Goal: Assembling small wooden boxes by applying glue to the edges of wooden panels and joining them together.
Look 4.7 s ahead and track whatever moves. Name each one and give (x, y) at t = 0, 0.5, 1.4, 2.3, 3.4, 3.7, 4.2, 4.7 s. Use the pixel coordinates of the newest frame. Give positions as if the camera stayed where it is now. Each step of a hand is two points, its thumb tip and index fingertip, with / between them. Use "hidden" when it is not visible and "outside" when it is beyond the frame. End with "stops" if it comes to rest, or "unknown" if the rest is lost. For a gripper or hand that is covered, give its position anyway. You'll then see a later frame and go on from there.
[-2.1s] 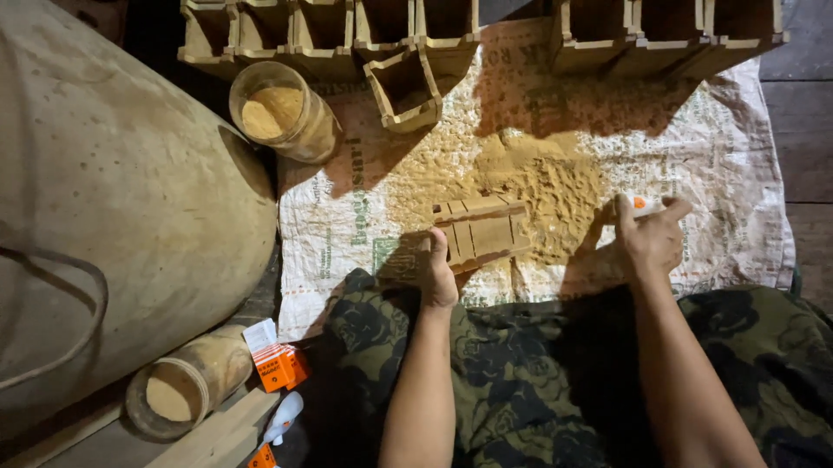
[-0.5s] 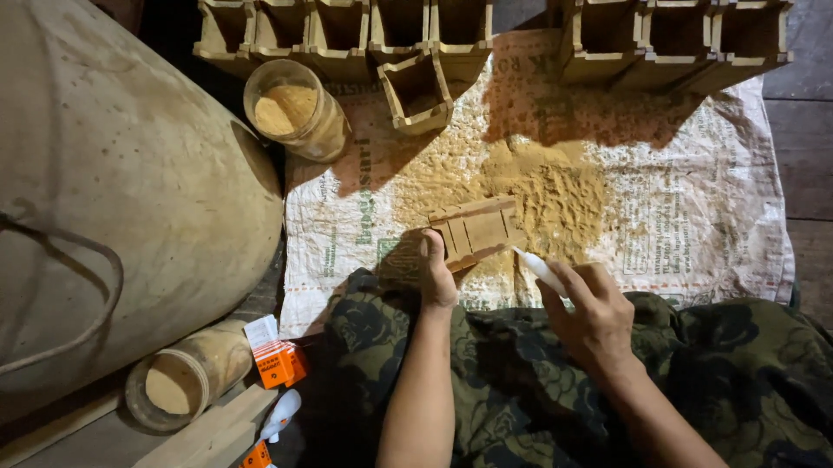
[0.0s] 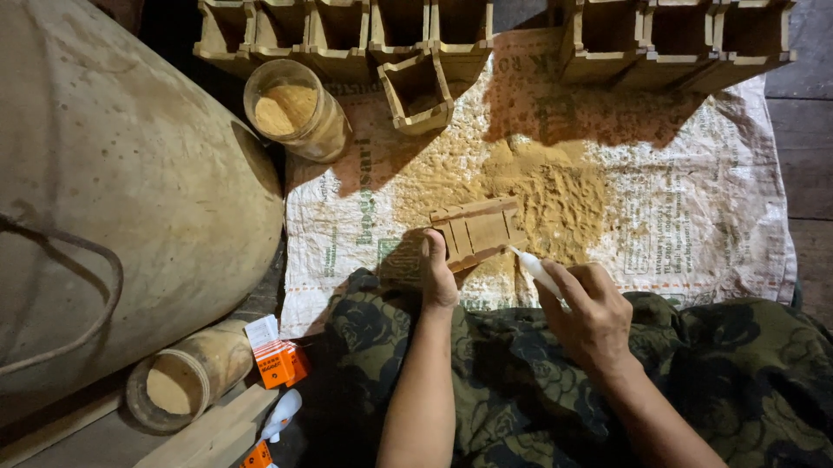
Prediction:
white glue bottle: (540, 272) (537, 273) (542, 274) (544, 274) (556, 272) (565, 265) (566, 268) (625, 240)
left hand: (431, 232)/(451, 218) (425, 233)/(440, 214) (433, 231)/(450, 216) (426, 231)/(446, 215) (429, 231)/(441, 211) (427, 236)/(438, 217) (431, 232)/(444, 213) (411, 223)/(437, 208)
right hand: (548, 277)/(545, 266) (543, 278)/(542, 267) (541, 281)/(546, 268) (546, 278)/(549, 270) (557, 273)/(562, 269) (569, 267)/(573, 263) (567, 268)/(569, 264) (617, 243)/(638, 238)

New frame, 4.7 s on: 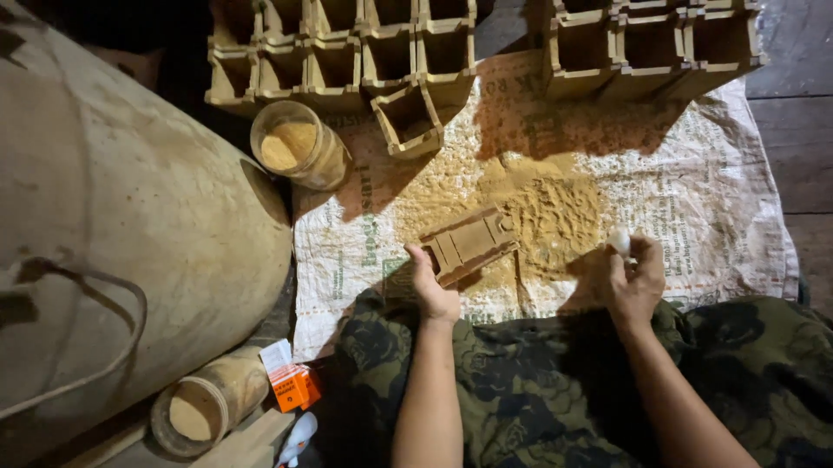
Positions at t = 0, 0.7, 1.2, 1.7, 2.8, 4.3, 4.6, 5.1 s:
small grooved wooden box: (469, 246) (446, 231) (476, 241) (478, 240) (479, 239) (472, 240) (470, 239) (465, 239)
left hand: (408, 241)/(433, 226) (434, 243)/(430, 232) (447, 241)/(447, 261) (453, 243)/(454, 262) (456, 239)/(456, 260) (441, 239)/(444, 243) (445, 239)/(447, 241) (436, 234)/(439, 238)
right hand: (612, 249)/(633, 242) (572, 251)/(573, 242) (540, 268)/(545, 261) (530, 254)/(532, 247) (524, 256)/(540, 233) (552, 272)/(529, 271) (552, 268)/(518, 249) (553, 289)/(538, 283)

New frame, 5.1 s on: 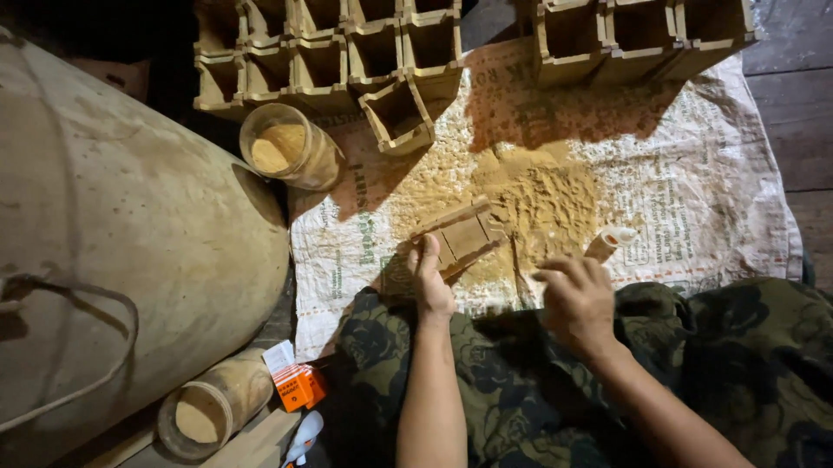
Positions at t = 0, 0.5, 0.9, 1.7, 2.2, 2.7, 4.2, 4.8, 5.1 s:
small grooved wooden box: (459, 237) (463, 239) (462, 239) (465, 239) (465, 239) (467, 239) (437, 246) (441, 249) (489, 283)
white glue bottle: (610, 242) (614, 241) (548, 260) (533, 266) (534, 266) (546, 263) (609, 246) stops
left hand: (430, 233)/(434, 236) (434, 241)/(436, 253) (425, 245)/(430, 253) (431, 254)/(436, 251) (434, 252)/(437, 246) (438, 239)/(441, 230) (450, 249)/(444, 255) (414, 260)/(418, 254) (433, 260)/(467, 249)
right hand: (550, 283)/(535, 278) (608, 241)/(616, 238) (549, 268)/(554, 252) (536, 269)/(536, 258) (537, 266)/(536, 259) (548, 264)/(546, 257) (656, 273)/(680, 239) (591, 270)/(592, 254) (541, 300)/(547, 263)

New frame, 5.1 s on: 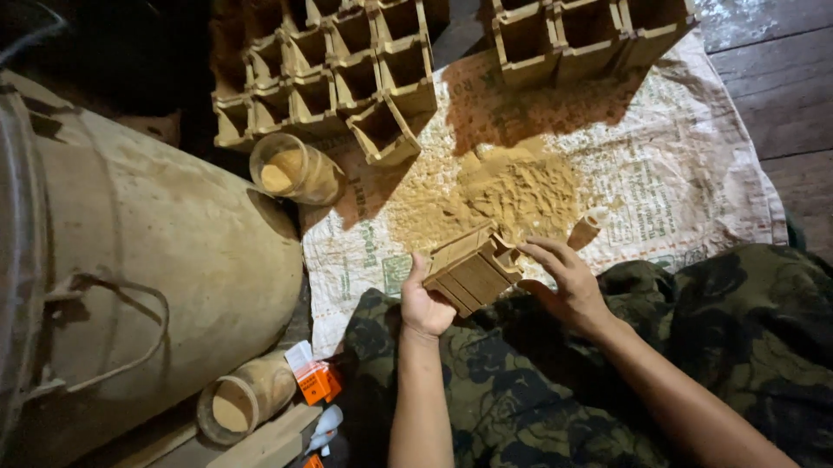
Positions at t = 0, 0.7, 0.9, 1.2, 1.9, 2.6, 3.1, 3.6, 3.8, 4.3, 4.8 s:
small grooved wooden box: (471, 269) (492, 260) (509, 257) (502, 262) (472, 251) (464, 237) (465, 220) (456, 213) (447, 210) (458, 210) (467, 214)
left hand: (417, 252)/(450, 240) (455, 270)/(467, 266) (498, 317)/(482, 275) (493, 279)/(491, 256) (453, 248)/(429, 273) (444, 233)/(454, 236) (441, 219)/(447, 211) (428, 220)/(431, 207) (416, 212)/(431, 199) (428, 214)/(434, 208) (438, 221)/(440, 215)
right hand: (520, 281)/(519, 245) (527, 271)/(527, 266) (546, 263)/(543, 261) (538, 266)/(536, 265) (551, 250)/(543, 241) (531, 247)/(521, 229) (533, 246)/(526, 226) (533, 234)/(506, 204) (523, 235)/(505, 211) (521, 218)/(525, 219) (496, 227)/(504, 215)

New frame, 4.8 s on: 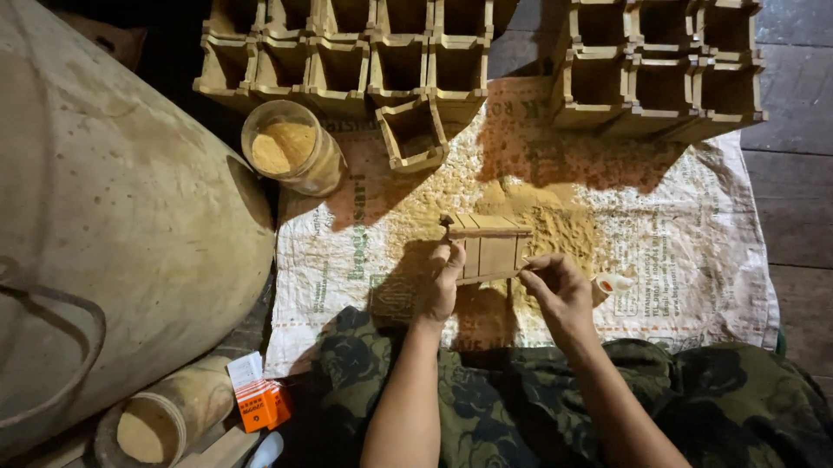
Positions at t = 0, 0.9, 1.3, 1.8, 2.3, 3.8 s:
left hand: (455, 250)/(451, 240) (456, 243)/(459, 226) (455, 247)/(455, 231) (454, 252)/(458, 240) (457, 250)/(461, 238) (447, 240)/(444, 262)
right hand: (523, 274)/(533, 263) (538, 278)/(541, 254) (544, 271)/(543, 269) (532, 271)/(542, 259) (537, 269)/(544, 251) (545, 259)/(548, 245)

